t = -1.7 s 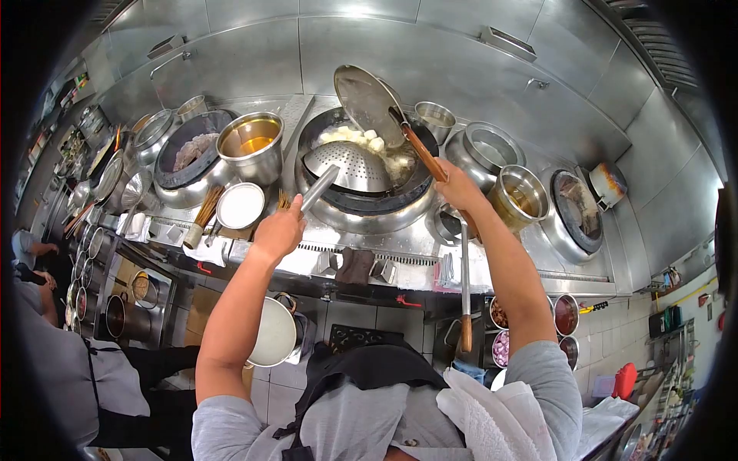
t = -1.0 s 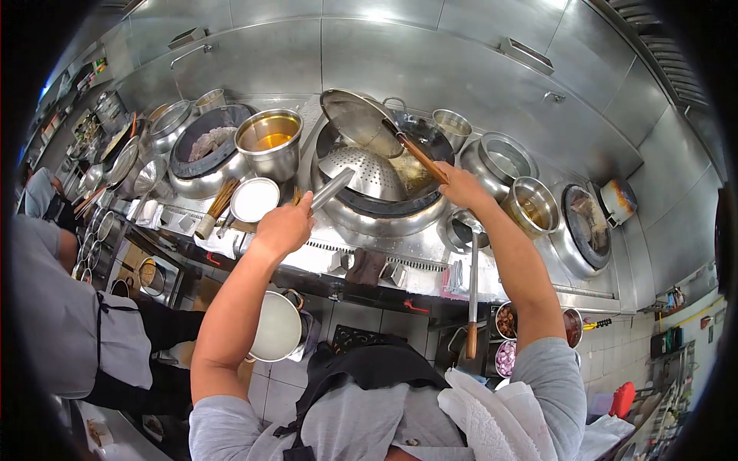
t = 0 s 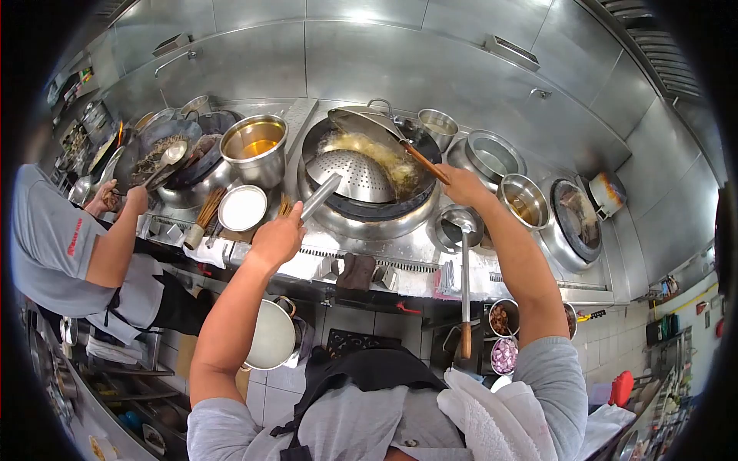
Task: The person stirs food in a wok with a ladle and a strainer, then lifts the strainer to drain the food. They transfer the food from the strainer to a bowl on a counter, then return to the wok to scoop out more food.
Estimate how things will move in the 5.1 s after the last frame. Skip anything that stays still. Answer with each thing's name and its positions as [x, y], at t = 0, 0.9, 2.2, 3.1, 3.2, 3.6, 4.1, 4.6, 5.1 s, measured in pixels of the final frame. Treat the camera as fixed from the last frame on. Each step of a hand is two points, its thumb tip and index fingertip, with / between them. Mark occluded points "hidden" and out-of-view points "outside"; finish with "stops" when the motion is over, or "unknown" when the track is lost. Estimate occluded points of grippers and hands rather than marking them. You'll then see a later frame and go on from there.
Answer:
mesh strainer with wooden handle: [374, 128] [388, 134] [361, 106] [422, 113] [421, 119] [383, 127] [374, 103] [355, 123] [414, 114]
right hand: [447, 186]/[435, 167] [454, 201]/[449, 176] [433, 183]/[431, 156] [475, 187]/[473, 164] [466, 192]/[463, 169] [422, 198]/[420, 177] [431, 190]/[432, 165] [427, 186]/[420, 161] [469, 188]/[466, 162]

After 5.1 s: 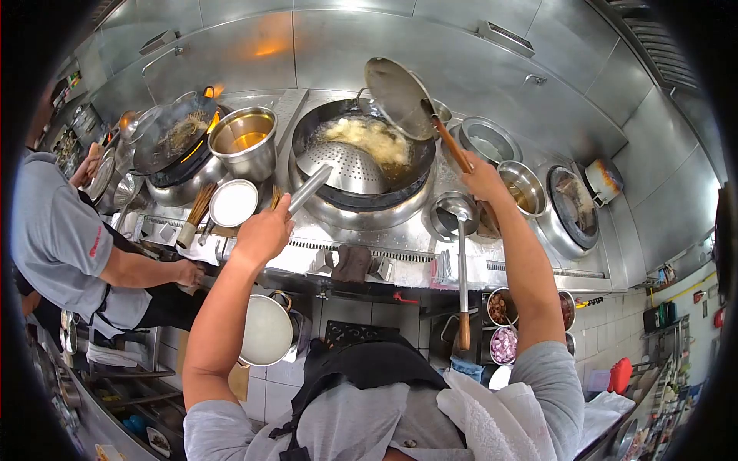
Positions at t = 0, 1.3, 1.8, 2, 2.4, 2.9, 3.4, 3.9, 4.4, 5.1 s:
mesh strainer with wooden handle: [406, 101] [352, 102] [402, 107] [420, 102] [390, 116] [381, 94] [390, 110] [523, 131] [536, 185] [525, 115]
perforated steel skimmer: [340, 168] [341, 168] [344, 168] [345, 167] [351, 168] [353, 168] [353, 167] [355, 167] [359, 167] [346, 165]
right hand: [464, 176]/[461, 149] [423, 176]/[419, 149] [452, 181]/[451, 159] [462, 177]/[461, 154] [422, 188]/[418, 168] [433, 177]/[430, 150] [432, 186]/[429, 163] [514, 203]/[515, 192] [518, 243]/[517, 237] [497, 217]/[507, 194]

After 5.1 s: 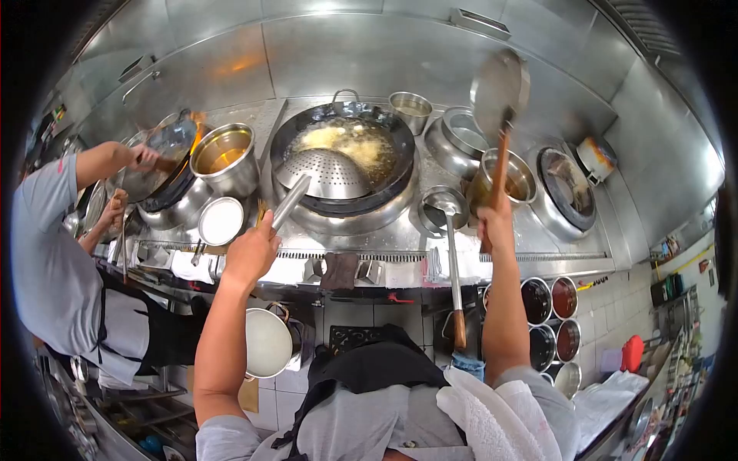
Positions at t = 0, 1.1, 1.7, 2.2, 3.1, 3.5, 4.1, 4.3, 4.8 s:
mesh strainer with wooden handle: [500, 100] [314, 133] [373, 129] [384, 108] [328, 116] [359, 114] [347, 120] [339, 128] [363, 114]
right hand: [481, 210]/[490, 185] [405, 205]/[395, 178] [447, 230]/[441, 201] [439, 192]/[437, 165] [412, 206]/[406, 176] [423, 198]/[420, 171] [421, 192]/[413, 167] [424, 205]/[416, 177] [455, 223]/[452, 190]

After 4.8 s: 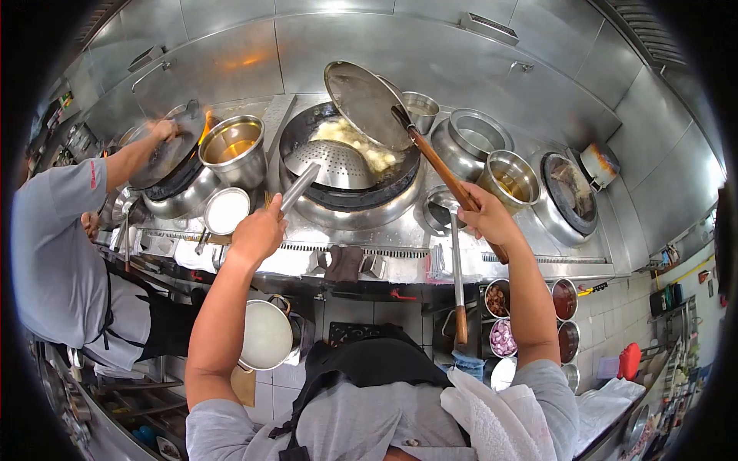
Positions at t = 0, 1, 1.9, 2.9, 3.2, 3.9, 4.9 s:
mesh strainer with wooden handle: [375, 108] [344, 107] [371, 123] [369, 105] [350, 117] [335, 110] [391, 106]
right hand: [460, 217]/[458, 186] [426, 157]/[411, 136] [477, 224]/[473, 189] [433, 181]/[432, 156] [426, 201]/[420, 175] [432, 210]/[428, 176] [449, 191]/[450, 165]

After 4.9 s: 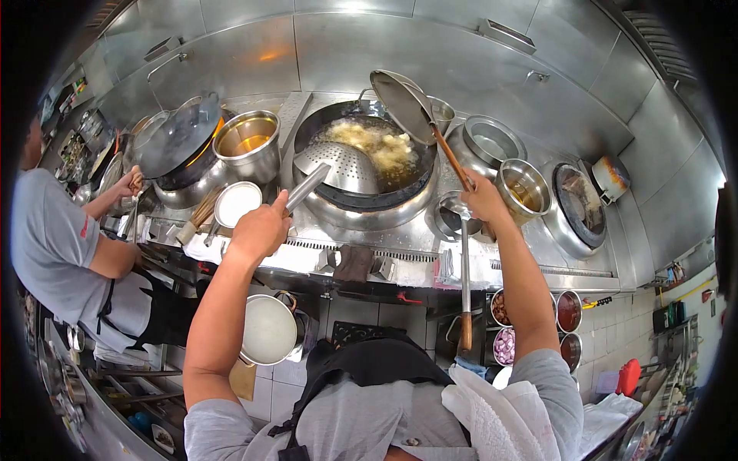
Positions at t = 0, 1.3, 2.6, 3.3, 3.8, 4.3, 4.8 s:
mesh strainer with wooden handle: [408, 109] [378, 119] [390, 123] [370, 129] [392, 109] [374, 111] [431, 99]
left hand: [287, 221]/[281, 194] [289, 222]/[283, 196] [291, 221]/[285, 195] [291, 222]/[285, 195] [292, 224]/[286, 196] [294, 225]/[289, 197] [303, 229]/[300, 201]
right hand: [461, 197]/[463, 171] [437, 208]/[438, 180] [477, 227]/[473, 196] [440, 220]/[441, 193] [447, 193]/[447, 165] [443, 216]/[444, 183] [459, 213]/[468, 188]

